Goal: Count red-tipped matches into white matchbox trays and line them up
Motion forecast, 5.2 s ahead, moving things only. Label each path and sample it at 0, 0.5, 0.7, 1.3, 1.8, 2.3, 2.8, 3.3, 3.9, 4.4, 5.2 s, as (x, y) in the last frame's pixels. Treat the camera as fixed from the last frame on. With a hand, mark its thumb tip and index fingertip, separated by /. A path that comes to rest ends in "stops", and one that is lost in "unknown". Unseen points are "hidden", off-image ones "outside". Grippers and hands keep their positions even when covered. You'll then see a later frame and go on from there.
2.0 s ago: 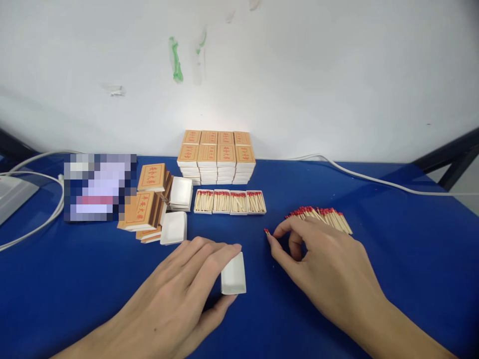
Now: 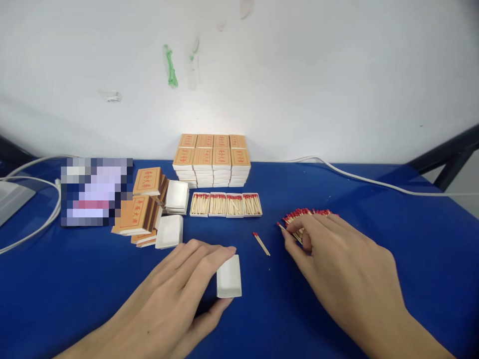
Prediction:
small bunch of red-tipped matches: (285, 231) (268, 240) (265, 241) (264, 241) (264, 242) (260, 245) (260, 245) (260, 245) hidden hidden hidden
red-tipped match: hidden hidden hidden hidden hidden hidden (283, 233) (264, 240) (262, 244) hidden hidden
right hand: (294, 225)/(298, 241) (270, 233)/(283, 251) (265, 235)/(278, 252) (267, 236)/(279, 252) (268, 237)/(276, 251) (262, 240)/(271, 256) (295, 231)/(297, 243) (267, 235)/(275, 250) (267, 237)/(269, 252) (255, 239)/(272, 248) (267, 230)/(275, 244)

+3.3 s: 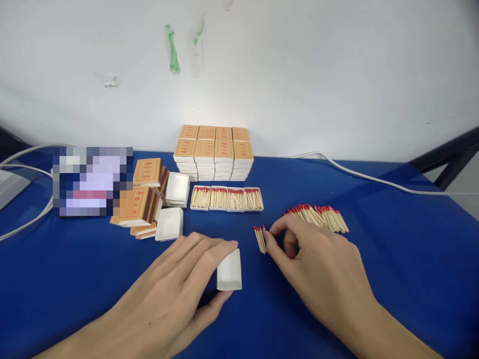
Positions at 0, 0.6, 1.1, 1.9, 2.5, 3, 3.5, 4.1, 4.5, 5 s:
small bunch of red-tipped matches: hidden hidden hidden hidden hidden (292, 222) (292, 225) (278, 230) (276, 231) (271, 234)
right hand: (268, 230)/(276, 245) (270, 231)/(271, 247) (257, 233)/(274, 242) (268, 225)/(277, 239) (302, 218)/(308, 229) (311, 225)/(306, 237) (311, 228)/(306, 241) (292, 229)/(293, 242) (288, 227)/(288, 239) (282, 229)/(281, 241)

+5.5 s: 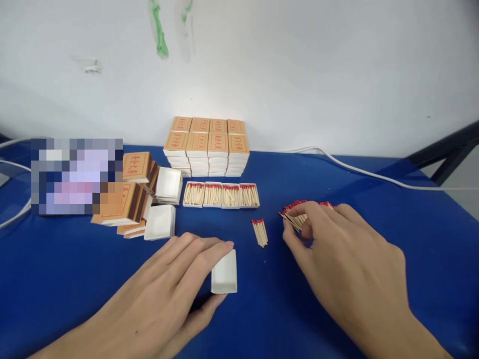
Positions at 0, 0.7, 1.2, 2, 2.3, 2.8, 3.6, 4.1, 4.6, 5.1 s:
small bunch of red-tipped matches: (288, 219) (287, 221) (282, 225) (271, 234) (270, 235) (268, 234) (270, 234) (261, 233) (260, 232) (256, 231)
right hand: (299, 218)/(298, 228) (304, 217)/(303, 237) (298, 223)/(295, 237) (280, 230)/(287, 245) (279, 231)/(286, 244) (274, 229)/(285, 244) (271, 226)/(279, 240) (267, 226)/(271, 241) (277, 230)/(277, 236) (269, 231)/(265, 234)

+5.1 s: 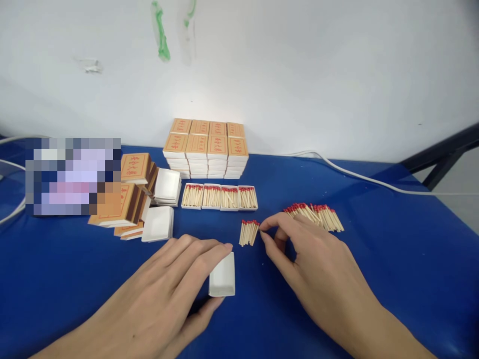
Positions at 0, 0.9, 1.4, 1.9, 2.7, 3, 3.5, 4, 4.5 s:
small bunch of red-tipped matches: hidden (289, 216) (285, 220) (282, 221) (280, 223) (261, 230) (262, 232) (262, 232) (258, 234)
right hand: (267, 234)/(263, 236) (298, 215)/(300, 226) (297, 218)/(300, 237) (291, 219)/(294, 235) (285, 223)/(288, 233) (266, 231)/(271, 239) (268, 232)/(273, 242) (270, 228)/(276, 239) (264, 235)/(268, 245)

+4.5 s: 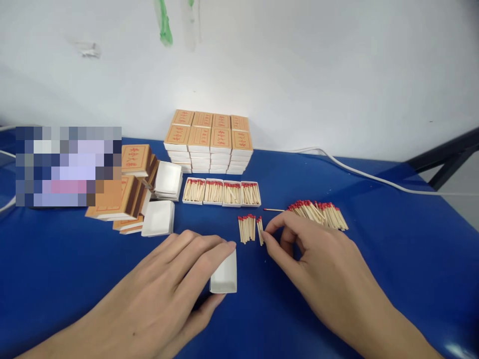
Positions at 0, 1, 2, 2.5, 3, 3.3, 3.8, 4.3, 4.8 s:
red-tipped match: (274, 209) (271, 210) (260, 225) hidden hidden hidden hidden hidden hidden
red-tipped match: hidden hidden hidden (280, 233) (262, 227) (261, 227) hidden hidden hidden
small bunch of red-tipped matches: hidden hidden hidden hidden hidden hidden (293, 216) (285, 217) (273, 223)
left hand: (213, 281)/(236, 250) (211, 281)/(234, 248) (215, 282)/(236, 250) (213, 280)/(237, 247) (225, 300)/(238, 237) (230, 307)/(244, 240) (224, 295)/(237, 240) (220, 290)/(234, 241) (225, 291)/(237, 241)
right hand: (267, 232)/(271, 242) (274, 220)/(272, 220) (267, 220)/(269, 233) (288, 235)/(291, 238) (269, 222)/(270, 234) (275, 218)/(274, 230) (305, 215)/(301, 228) (296, 214)/(295, 221) (283, 224)/(286, 234)

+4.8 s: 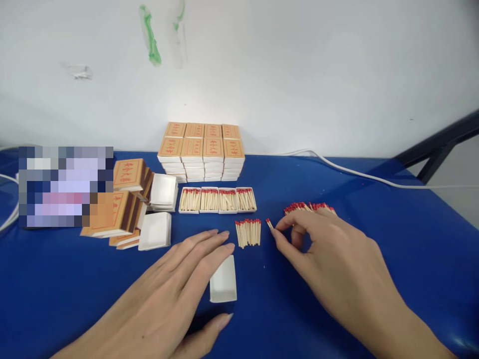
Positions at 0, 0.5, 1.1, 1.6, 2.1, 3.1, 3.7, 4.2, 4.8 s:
small bunch of red-tipped matches: (271, 227) (266, 232) (263, 233) (263, 233) (263, 233) (263, 233) (263, 233) (263, 233) hidden
small bunch of red-tipped matches: hidden hidden hidden hidden hidden (288, 218) (287, 219) (280, 223) (272, 232)
right hand: (280, 227)/(284, 237) (271, 231)/(278, 240) (294, 214)/(293, 221) (300, 217)/(300, 233) (301, 216)/(304, 236) (299, 218)/(303, 233) (297, 216)/(300, 230) (292, 223)/(292, 234) (278, 230)/(286, 245)

